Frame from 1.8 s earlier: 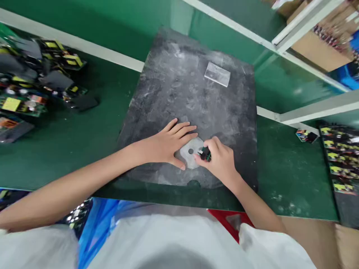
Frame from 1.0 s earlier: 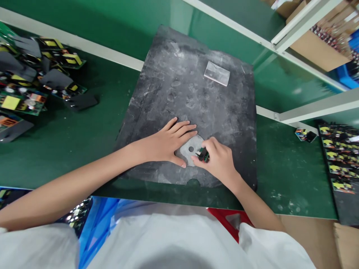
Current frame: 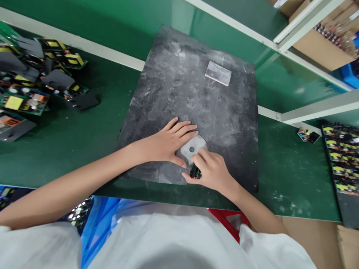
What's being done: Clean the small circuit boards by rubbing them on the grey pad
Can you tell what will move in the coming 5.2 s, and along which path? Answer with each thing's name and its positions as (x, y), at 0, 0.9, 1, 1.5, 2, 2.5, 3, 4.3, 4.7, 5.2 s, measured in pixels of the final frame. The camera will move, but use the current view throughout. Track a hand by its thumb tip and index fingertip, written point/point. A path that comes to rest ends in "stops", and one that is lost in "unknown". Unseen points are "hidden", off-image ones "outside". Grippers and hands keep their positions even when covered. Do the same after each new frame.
small green circuit board: (195, 171) (199, 165) (199, 166) (199, 167) (203, 160) (203, 160) (203, 160) (194, 173) (193, 172) (205, 155)
right hand: (186, 167)/(197, 164) (189, 164)/(198, 160) (188, 165)/(197, 162) (187, 167)/(196, 163) (192, 162)/(199, 157) (193, 162)/(200, 156) (192, 163)/(199, 156) (189, 165)/(200, 162) (186, 166)/(198, 162) (192, 157)/(203, 155)

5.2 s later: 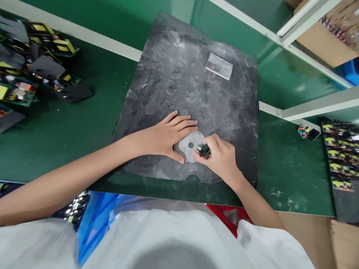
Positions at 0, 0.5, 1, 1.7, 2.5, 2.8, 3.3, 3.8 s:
small green circuit board: (204, 151) (194, 166) (197, 162) (199, 160) stops
right hand: (191, 153)/(202, 151) (185, 164)/(195, 161) (187, 160)/(197, 157) stops

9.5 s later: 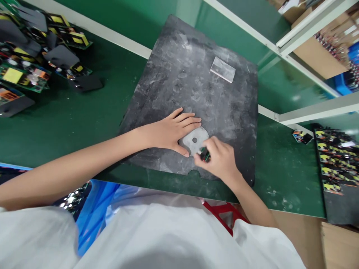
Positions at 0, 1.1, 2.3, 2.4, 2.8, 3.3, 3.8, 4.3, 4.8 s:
small green circuit board: (205, 155) (198, 160) (205, 155) (205, 155) (205, 155) (205, 155) (205, 155) (206, 152) (200, 161)

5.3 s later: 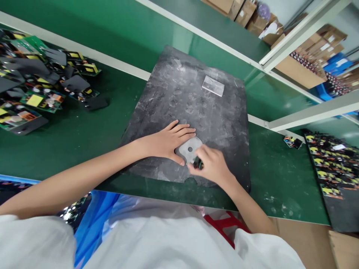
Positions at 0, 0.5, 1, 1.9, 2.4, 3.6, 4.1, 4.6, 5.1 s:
small green circuit board: (197, 163) (202, 154) (198, 163) (195, 168) (203, 154) (199, 161) stops

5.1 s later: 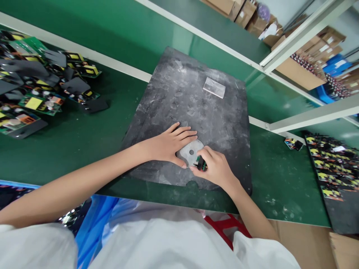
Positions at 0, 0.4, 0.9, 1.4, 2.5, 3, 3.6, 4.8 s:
small green circuit board: (201, 164) (201, 163) (201, 163) (201, 163) (201, 163) (202, 163) (202, 162) (195, 172)

